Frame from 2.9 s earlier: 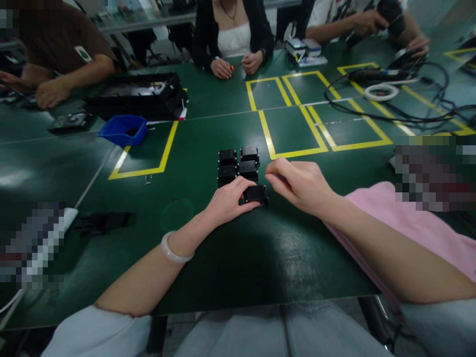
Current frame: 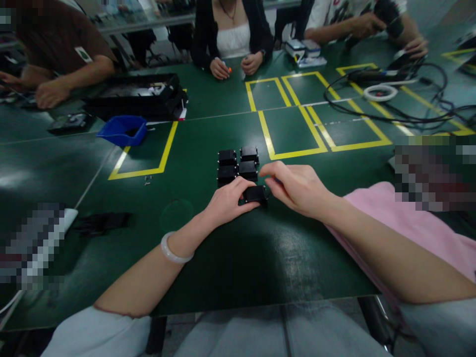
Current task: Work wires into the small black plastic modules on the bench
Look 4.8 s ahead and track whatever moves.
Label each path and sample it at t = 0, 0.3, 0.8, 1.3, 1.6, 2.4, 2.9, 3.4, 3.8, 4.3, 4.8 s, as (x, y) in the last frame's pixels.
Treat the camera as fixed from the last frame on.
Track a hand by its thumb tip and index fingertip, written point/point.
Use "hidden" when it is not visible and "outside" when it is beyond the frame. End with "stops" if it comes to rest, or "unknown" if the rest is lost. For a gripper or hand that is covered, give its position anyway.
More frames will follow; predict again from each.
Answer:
right hand: (267, 182)/(261, 178) (265, 182)/(267, 180) (271, 178)/(263, 174) (270, 178)/(264, 176) (269, 179)/(263, 176) (270, 180)/(264, 179) (269, 182)/(267, 182) (266, 183)/(268, 183) (264, 185)/(268, 184) (267, 186)/(269, 186) (272, 177)/(269, 177)

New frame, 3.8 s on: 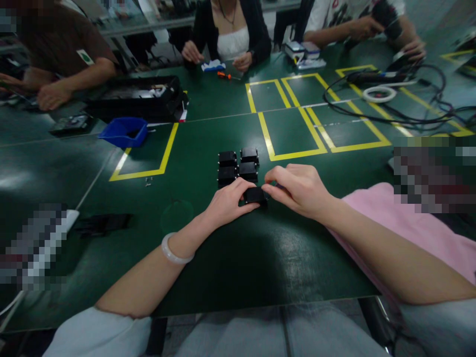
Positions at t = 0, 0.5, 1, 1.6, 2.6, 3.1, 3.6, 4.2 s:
thin metal hex key: (265, 183) (265, 184) (267, 179) (266, 175) (265, 186) (255, 179) (254, 173) (257, 173)
right hand: (264, 187)/(268, 185) (267, 187)/(269, 187) (272, 178)/(269, 178) (268, 173)/(266, 174) (263, 183)/(271, 186) (253, 176)/(261, 179) (254, 173)/(259, 173) (257, 171)/(262, 172)

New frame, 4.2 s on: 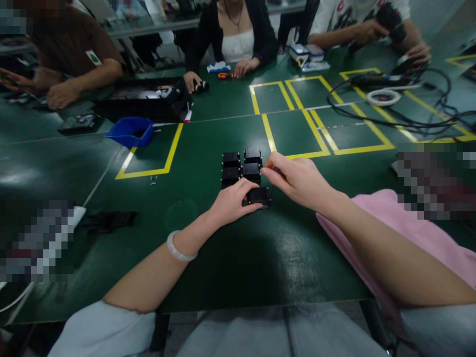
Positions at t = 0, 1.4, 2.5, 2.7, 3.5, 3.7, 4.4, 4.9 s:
thin metal hex key: (261, 174) (268, 179) stops
right hand: (262, 172)/(267, 173) (268, 175)/(270, 176) (270, 179)/(267, 178) (264, 180)/(271, 180) (266, 178)/(271, 176) (272, 175)/(269, 172) (273, 175)/(267, 170) (269, 179)/(269, 178)

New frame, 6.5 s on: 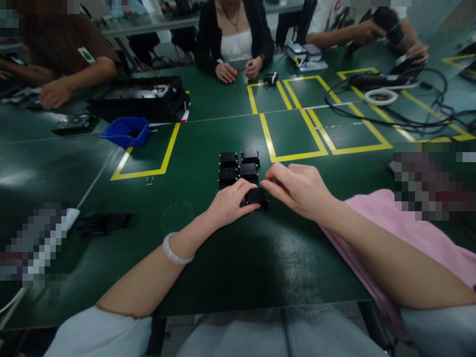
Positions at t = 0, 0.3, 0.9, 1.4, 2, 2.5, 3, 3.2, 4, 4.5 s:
right hand: (262, 184)/(267, 182) (271, 179)/(266, 176) (264, 186)/(265, 186) (270, 178)/(266, 176) (267, 183)/(265, 182) (266, 181)/(269, 179) (264, 182)/(267, 180) (270, 181)/(264, 176) (271, 179)/(267, 178) (259, 178)/(261, 176)

